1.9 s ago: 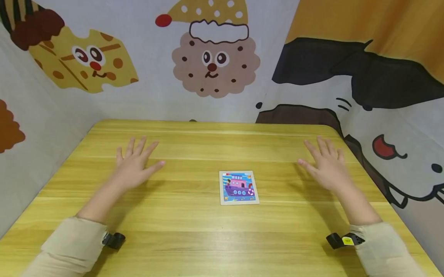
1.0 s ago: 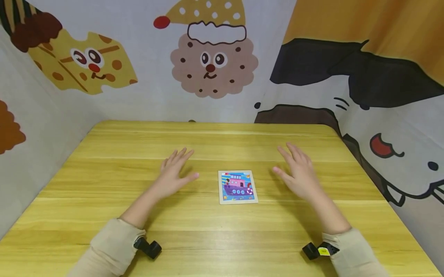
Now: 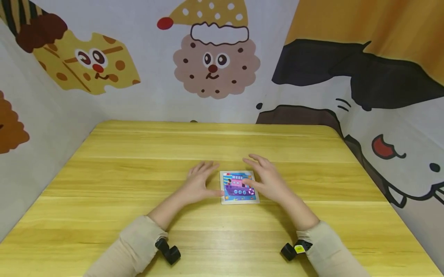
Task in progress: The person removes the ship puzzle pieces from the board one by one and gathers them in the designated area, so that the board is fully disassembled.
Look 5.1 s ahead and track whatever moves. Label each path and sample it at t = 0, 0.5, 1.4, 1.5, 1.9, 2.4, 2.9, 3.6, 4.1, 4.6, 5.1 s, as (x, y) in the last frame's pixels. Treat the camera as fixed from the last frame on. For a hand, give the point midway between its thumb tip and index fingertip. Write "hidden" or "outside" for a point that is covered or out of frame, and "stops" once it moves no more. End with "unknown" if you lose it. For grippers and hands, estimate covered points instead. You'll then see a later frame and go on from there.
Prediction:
blue-striped corner puzzle piece with red label: (228, 178) (228, 178) (228, 178) (228, 178) (228, 178) (228, 178) (227, 177) (227, 177) (227, 177) (229, 175) (239, 170)
right hand: (244, 170) (232, 176) (226, 179) (226, 179) (226, 179) (226, 178) (225, 178) (226, 178) (227, 176) (229, 174) (239, 169)

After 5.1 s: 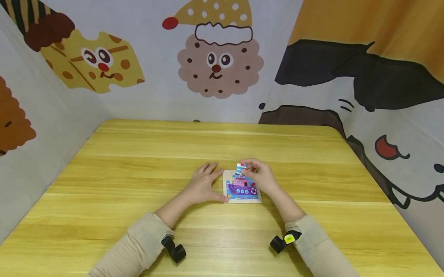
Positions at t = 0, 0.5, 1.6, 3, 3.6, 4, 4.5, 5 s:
blue-striped corner puzzle piece with red label: (241, 168) (256, 167) (266, 169) stops
right hand: (242, 168) (257, 166) (266, 169) (265, 167) (255, 168) (245, 174) (240, 179) (237, 180)

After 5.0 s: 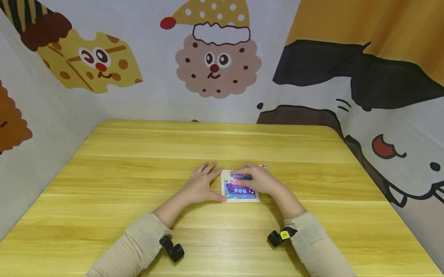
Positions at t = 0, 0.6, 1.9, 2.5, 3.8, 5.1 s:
puzzle piece with ship cabin windows: (238, 176) (238, 176) (238, 175) (238, 176) (264, 161) (275, 168)
right hand: (235, 179) (234, 178) (235, 176) (238, 174) (267, 160) (277, 165)

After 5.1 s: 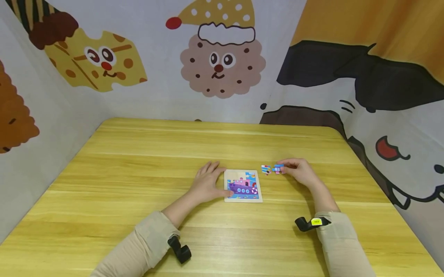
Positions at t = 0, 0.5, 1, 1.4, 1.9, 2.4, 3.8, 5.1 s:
right hand: (280, 166) (280, 167) (280, 167) (281, 163) (271, 164) (259, 173) (250, 181) (252, 175)

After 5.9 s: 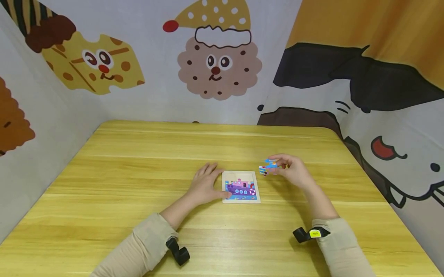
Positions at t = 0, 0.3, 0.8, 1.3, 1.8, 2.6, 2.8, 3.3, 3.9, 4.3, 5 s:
blue sky corner puzzle piece: (271, 164) (281, 163) (292, 166) (291, 169) stops
right hand: (272, 165) (282, 164) (293, 166) (292, 169) (291, 169) (280, 164) (271, 165) (245, 177) (237, 185) stops

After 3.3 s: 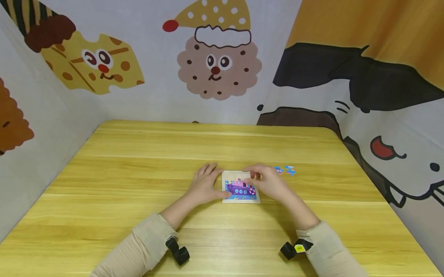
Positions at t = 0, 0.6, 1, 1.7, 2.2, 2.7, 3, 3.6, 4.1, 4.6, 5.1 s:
puzzle piece with purple ship bow: (230, 186) (230, 186) (230, 186) (230, 185) (231, 186) (231, 186) (232, 186) (233, 184) (244, 179) (256, 177) (266, 180)
right hand: (245, 177) (236, 185) (235, 186) (235, 187) (235, 187) (236, 186) (237, 185) (239, 183) (249, 178) (261, 176) (271, 178)

